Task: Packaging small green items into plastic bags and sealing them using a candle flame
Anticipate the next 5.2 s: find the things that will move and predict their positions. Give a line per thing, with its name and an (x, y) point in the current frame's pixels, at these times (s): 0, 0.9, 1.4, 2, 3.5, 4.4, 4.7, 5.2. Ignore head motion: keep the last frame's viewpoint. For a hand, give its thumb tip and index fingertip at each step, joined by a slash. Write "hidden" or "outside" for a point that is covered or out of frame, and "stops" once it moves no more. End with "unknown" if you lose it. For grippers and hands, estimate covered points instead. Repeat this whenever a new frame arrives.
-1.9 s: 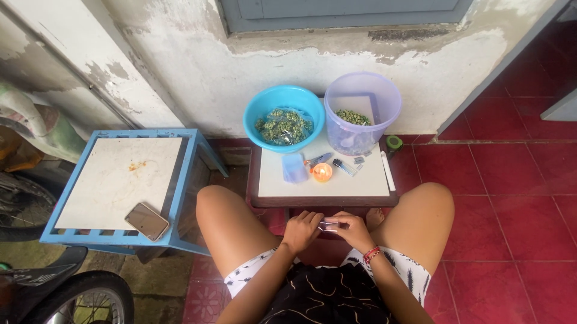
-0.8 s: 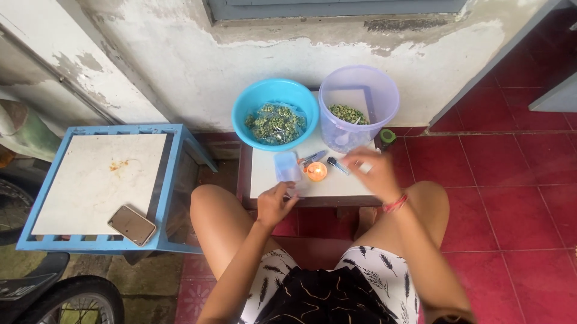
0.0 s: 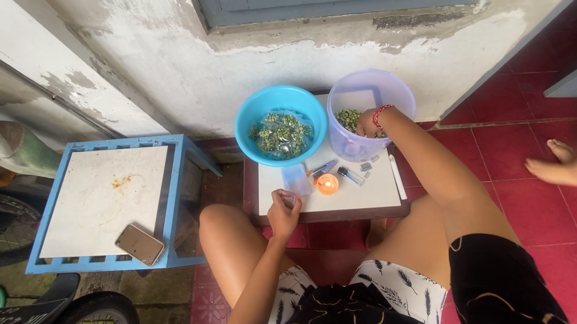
white plastic spoon: (367, 130) (360, 125) (420, 73) (418, 71) (416, 90) (381, 88) (357, 135) (364, 141)
translucent purple bucket: (370, 112) (370, 112) (370, 111) (366, 106) (368, 126) stops
right hand: (372, 142)/(362, 137) (374, 125)/(369, 125) (410, 94)/(426, 86) (404, 93)/(407, 94) (403, 110)/(412, 112) (396, 95)/(398, 95) (366, 126)/(369, 131) (369, 134)/(375, 140)

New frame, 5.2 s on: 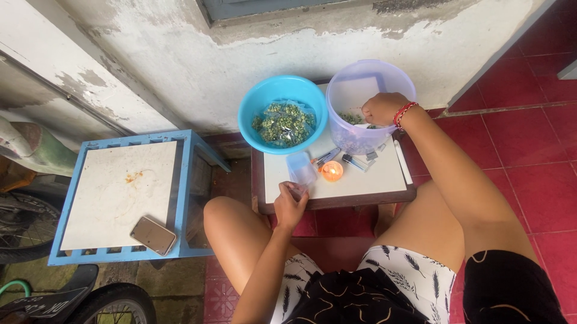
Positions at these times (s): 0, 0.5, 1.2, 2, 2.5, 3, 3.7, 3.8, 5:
small clear plastic bag: (297, 189) (295, 190) (309, 162) (321, 155) (324, 157) (314, 163) (320, 161) (319, 161) (315, 161)
white plastic spoon: (364, 125) (365, 122) (372, 108) (365, 114) (354, 131) (337, 138) (342, 134) (340, 138) (335, 147)
left hand: (307, 194)/(292, 188) (306, 194)/(291, 190) (322, 167)/(305, 156) (337, 161)/(319, 148) (341, 164)/(324, 148) (331, 167)/(317, 157) (331, 157)/(328, 147) (330, 158)/(328, 147) (328, 160)/(323, 154)
right hand: (369, 119)/(376, 125) (375, 116)/(383, 122) (389, 101)/(391, 106) (382, 106)/(385, 112) (367, 119)/(375, 122) (358, 123)/(359, 120) (346, 117)/(346, 107) (343, 123)/(342, 121) (342, 130)/(340, 136)

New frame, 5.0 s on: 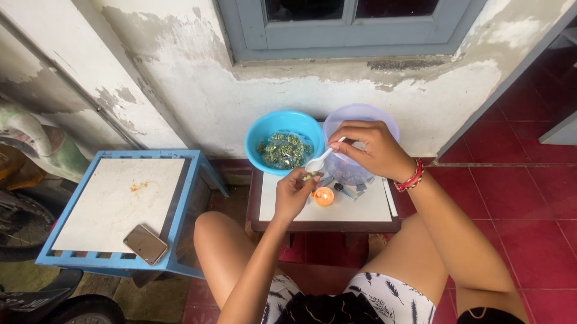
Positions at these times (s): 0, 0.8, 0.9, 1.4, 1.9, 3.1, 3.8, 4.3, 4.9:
small clear plastic bag: (309, 178) (302, 181) (301, 183) (297, 183) (291, 179) (303, 167) (312, 163) (318, 157) (323, 154)
white plastic spoon: (325, 156) (350, 122) (365, 112) (357, 150) (360, 154) (364, 141) (375, 128) (361, 118) (359, 111)
left hand: (320, 179)/(317, 173) (312, 179)/(311, 176) (308, 181)/(308, 177) (303, 181)/(304, 178) (300, 179)/(298, 173) (314, 169)/(314, 163) (322, 166)/(322, 158) (328, 163)/(328, 153) (329, 159)/(329, 153)
right hand: (331, 143)/(329, 148) (374, 110)/(368, 115) (389, 99)/(384, 101) (361, 142)/(357, 143) (362, 149)/(356, 150) (385, 130)/(383, 130) (404, 119)/(400, 119) (385, 103)/(381, 104) (382, 98)/(378, 97)

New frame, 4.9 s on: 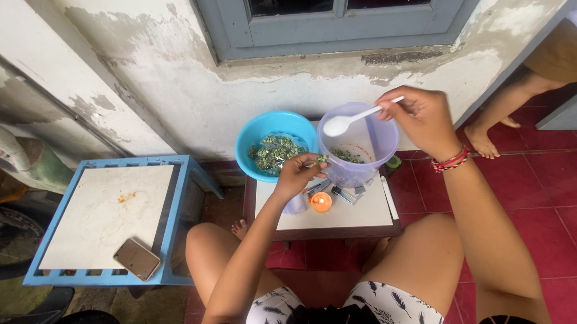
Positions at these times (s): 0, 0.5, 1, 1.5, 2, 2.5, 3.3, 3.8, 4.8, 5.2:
small clear plastic bag: (319, 161) (302, 161) (297, 161) (308, 163) (310, 162) (311, 162) (318, 168) (318, 167) (317, 161) (311, 160)
white plastic spoon: (357, 117) (369, 144) (359, 157) (355, 153) (361, 143) (370, 136) (352, 130) (351, 130) (354, 125) (364, 138)
left hand: (325, 167)/(326, 160) (311, 162)/(309, 156) (301, 161)/(302, 159) (311, 163)/(312, 161) (313, 162)/(315, 158) (320, 167)/(318, 160) (325, 174)/(325, 168) (326, 174)/(324, 167) (321, 167)/(324, 163) (319, 163)/(318, 158)
right hand: (383, 103)/(377, 102) (380, 133)/(374, 133) (363, 150)/(358, 153) (364, 147)/(357, 147) (382, 133)/(380, 132) (398, 127)/(394, 127) (382, 118)/(377, 118) (379, 119)/(375, 120) (382, 116)/(380, 117) (383, 131)/(374, 128)

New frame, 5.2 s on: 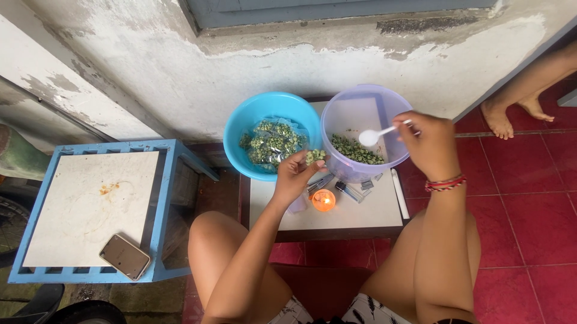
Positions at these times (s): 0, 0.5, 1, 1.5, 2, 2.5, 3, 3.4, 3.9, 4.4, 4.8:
white plastic spoon: (380, 132) (370, 155) (368, 156) (369, 146) (379, 134) (383, 132) (374, 125) (364, 128) stops
right hand: (405, 125)/(394, 121) (378, 146)/(371, 147) (375, 148)/(366, 148) (389, 137)/(382, 134) (408, 121)/(405, 118) (415, 119)/(411, 117) (409, 114)/(405, 111) (399, 116)/(396, 114) stops

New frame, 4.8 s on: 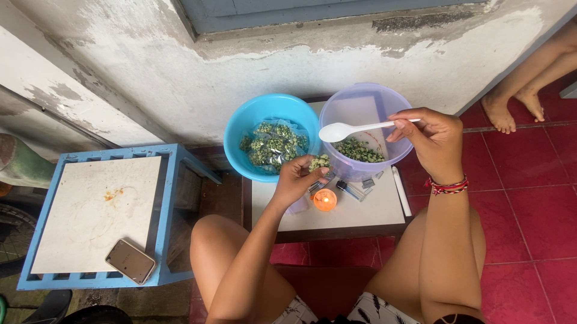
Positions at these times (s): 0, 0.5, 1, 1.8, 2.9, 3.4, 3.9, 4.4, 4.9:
small clear plastic bag: (318, 164) (319, 163) (310, 157) (306, 157) (320, 167) (319, 164) stops
white plastic spoon: (362, 128) (377, 121) (362, 151) (366, 142) (368, 120) (356, 131) (354, 130) (374, 118) (363, 152)
left hand: (323, 171)/(322, 165) (317, 163)/(320, 158) (318, 162)/(315, 156) (314, 162)/(305, 153) (328, 175)/(326, 169) (326, 174)/(323, 162) (326, 171)/(323, 162) (321, 165)/(319, 160) (307, 157)/(318, 150)
right hand: (396, 119)/(392, 116) (405, 118)/(397, 113) (374, 142)/(367, 145) (388, 129)/(382, 125) (404, 110)/(400, 107) (389, 120)/(385, 116) (388, 123)/(384, 121) (405, 110)/(402, 111) (374, 143)/(367, 144)

